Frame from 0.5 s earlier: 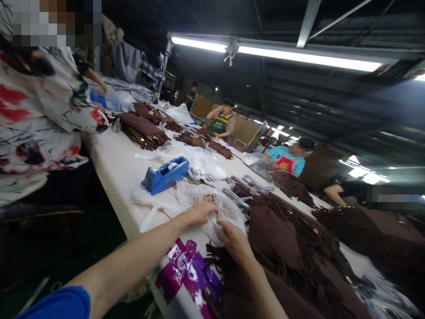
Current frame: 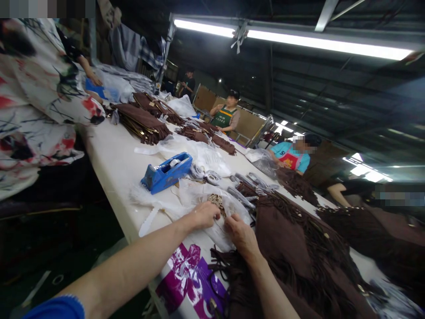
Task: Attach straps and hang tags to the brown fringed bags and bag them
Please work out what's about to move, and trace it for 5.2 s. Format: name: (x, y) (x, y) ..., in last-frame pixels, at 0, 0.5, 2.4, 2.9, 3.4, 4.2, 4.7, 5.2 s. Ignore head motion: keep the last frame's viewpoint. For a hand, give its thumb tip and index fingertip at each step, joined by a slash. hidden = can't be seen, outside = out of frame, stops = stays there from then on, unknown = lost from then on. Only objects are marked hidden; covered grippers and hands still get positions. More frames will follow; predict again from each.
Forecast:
brown fringed bag: (249, 288) (249, 288) (249, 288) (249, 288) (249, 288) (249, 288) outside outside
brown paper hang tag with string: (224, 214) (299, 282) hidden hidden hidden hidden hidden hidden
right hand: (228, 223)/(229, 226) (351, 257)/(343, 255) unknown

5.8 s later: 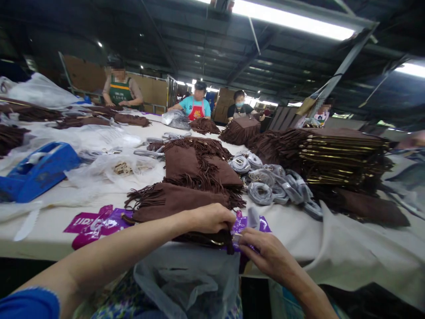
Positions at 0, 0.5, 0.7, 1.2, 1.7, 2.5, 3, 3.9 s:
brown paper hang tag with string: (244, 261) (251, 270) (246, 260) (251, 261) (251, 260) (247, 264) (244, 266) (243, 265)
left hand: (226, 223)/(231, 229) (227, 232)/(231, 234) (234, 237)/(239, 234) (234, 217)/(232, 213) (224, 226)/(236, 229) (228, 229)/(238, 229) (227, 231)/(235, 230) (226, 214)/(225, 215)
right hand: (242, 243)/(240, 252) (244, 246)/(244, 254) (245, 242)/(242, 248) (248, 227)/(245, 232) (246, 233)/(243, 234) (240, 237)/(238, 243) (235, 235)/(232, 240) (237, 230)/(235, 230)

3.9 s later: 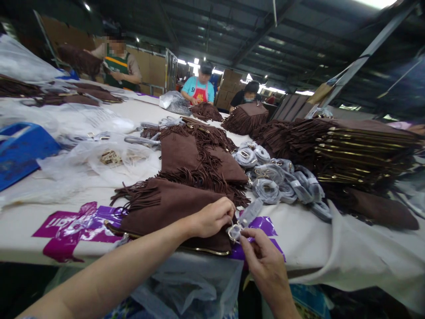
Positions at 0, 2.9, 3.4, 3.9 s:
brown fringed bag: (179, 214) (169, 207) (175, 210) (173, 210)
brown paper hang tag with string: (248, 280) (247, 235) (240, 224) (232, 224)
left hand: (229, 218)/(228, 220) (233, 205)/(228, 211) (233, 217)/(240, 215) (231, 218)/(240, 215)
right hand: (241, 237)/(238, 236) (250, 240)/(250, 226) (233, 225)/(231, 225) (231, 226)/(228, 223)

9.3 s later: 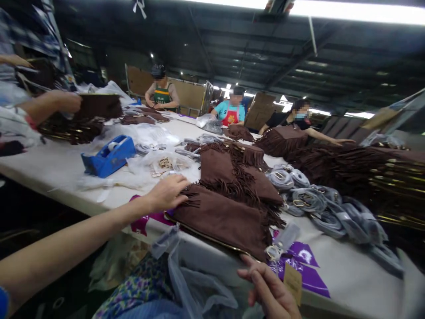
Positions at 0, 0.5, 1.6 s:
left hand: (187, 201)/(190, 192) (217, 203)/(220, 205) (237, 227)/(248, 226)
right hand: (254, 269)/(244, 270) (240, 268)/(237, 272) (267, 238)/(264, 245)

